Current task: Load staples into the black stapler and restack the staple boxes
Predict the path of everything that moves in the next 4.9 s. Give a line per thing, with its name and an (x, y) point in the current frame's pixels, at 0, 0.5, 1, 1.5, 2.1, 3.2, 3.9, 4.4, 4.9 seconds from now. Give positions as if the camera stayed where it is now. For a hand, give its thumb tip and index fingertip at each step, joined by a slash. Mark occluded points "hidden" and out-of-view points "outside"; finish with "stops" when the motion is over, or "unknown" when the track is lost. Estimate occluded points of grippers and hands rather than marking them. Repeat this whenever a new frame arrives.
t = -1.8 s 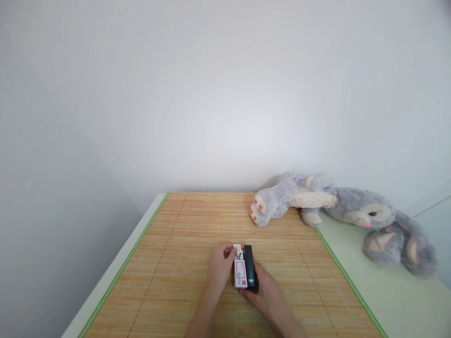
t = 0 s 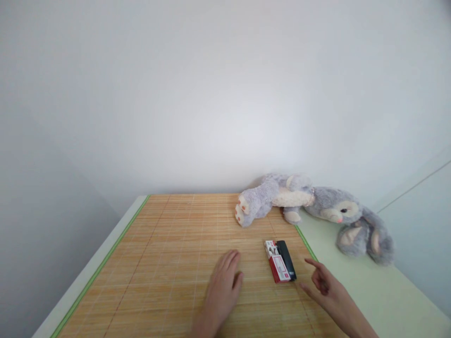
left hand: (241, 273)/(243, 252) (210, 282)/(209, 256) unknown
right hand: (299, 283)/(300, 264) (226, 283)/(230, 258) stops

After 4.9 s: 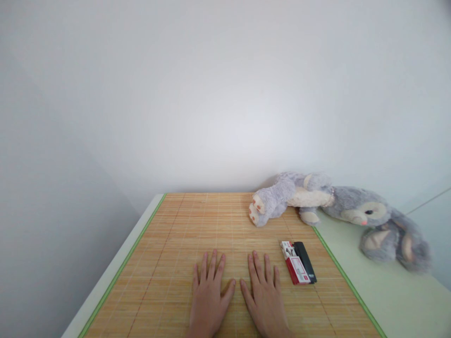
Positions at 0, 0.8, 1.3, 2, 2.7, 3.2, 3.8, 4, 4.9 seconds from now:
black stapler: (305, 262) (305, 262) (305, 262) (305, 262) (305, 263) (276, 263) (256, 269) stops
red and white staple box: (299, 269) (299, 269) (299, 269) (299, 269) (299, 269) (268, 265) (232, 275) (219, 274) (213, 243)
small white box with black picture: (288, 249) (288, 249) (288, 249) (288, 249) (288, 249) (264, 251) (227, 264) (224, 261) (224, 261)

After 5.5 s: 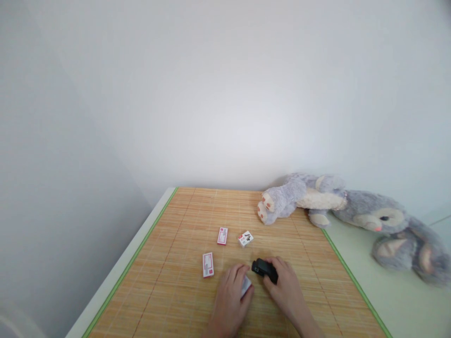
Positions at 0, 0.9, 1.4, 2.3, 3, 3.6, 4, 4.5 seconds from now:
black stapler: (265, 269) (261, 260) stops
white staple box with red logo and grey picture: (245, 285) (243, 293) (263, 280) (240, 281) (240, 281) (253, 282) (246, 283) (247, 282)
left hand: (248, 285)/(250, 266) (241, 299)/(236, 270) (243, 295)/(243, 271) (243, 293)/(239, 266) (238, 290)/(236, 279) (238, 292)/(239, 277) (247, 293)/(244, 268) (251, 291)/(245, 266)
right hand: (268, 277)/(263, 264) (286, 268)/(283, 262) (264, 282)/(264, 284) (241, 263)/(241, 260) (246, 283)/(242, 286) (264, 293)/(257, 279) (258, 289)/(252, 271) (277, 264)/(274, 259)

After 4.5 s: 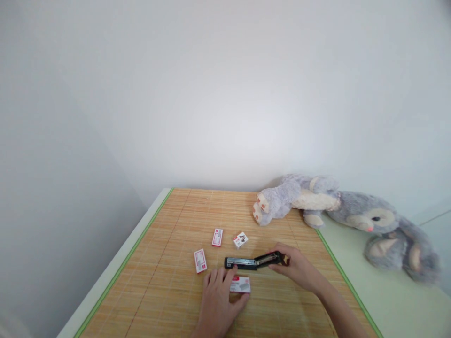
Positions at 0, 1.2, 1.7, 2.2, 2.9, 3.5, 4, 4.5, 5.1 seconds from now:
black stapler: (255, 262) (256, 258) (243, 243) (243, 255) (195, 253) stops
red and white staple box: (217, 237) (217, 237) (219, 239) (214, 244) (183, 240) stops
red and white staple box: (200, 261) (214, 263) (212, 262) (210, 261) (176, 255) (174, 256) stops
white staple box with red logo and grey picture: (240, 284) (220, 269) (223, 262) (220, 266) hidden hidden (181, 258) stops
small white box with black picture: (240, 239) (240, 239) (230, 245) (224, 248) (191, 241) (188, 239) stops
left hand: (244, 294)/(238, 268) (219, 267)/(215, 244) (223, 262)/(223, 240) (221, 265)/(222, 245) (185, 255)/(189, 240) (182, 252)/(185, 238) (220, 272)/(224, 254) (236, 276)/(235, 252) unknown
right hand: (270, 265)/(267, 261) (258, 261)/(261, 260) (237, 248)/(231, 239) (240, 262)/(241, 250) (197, 276)/(197, 256) (193, 272)/(196, 250) (249, 278)/(251, 254) (249, 278)/(252, 256) unknown

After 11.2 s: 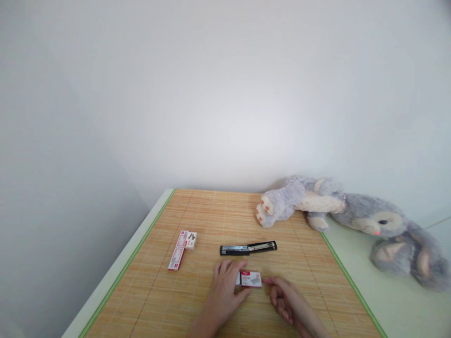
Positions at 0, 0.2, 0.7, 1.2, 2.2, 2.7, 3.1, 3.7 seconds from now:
black stapler: (248, 249) (248, 249) (248, 249) (248, 249) (248, 249) (256, 263) stops
white staple box with red logo and grey picture: (250, 279) (250, 278) (240, 276) (240, 276) (247, 279) stops
left hand: (248, 293)/(249, 267) (243, 291)/(243, 274) (237, 287)/(235, 271) (237, 286)/(235, 273) (226, 259)/(224, 248) (237, 274)/(235, 262) stops
right hand: (270, 276)/(265, 284) (260, 286)/(258, 271) (247, 277)/(243, 275) (246, 270)/(246, 276) (248, 281)/(243, 273) (242, 265)/(238, 265) (244, 266)/(241, 262) (277, 266)/(270, 251)

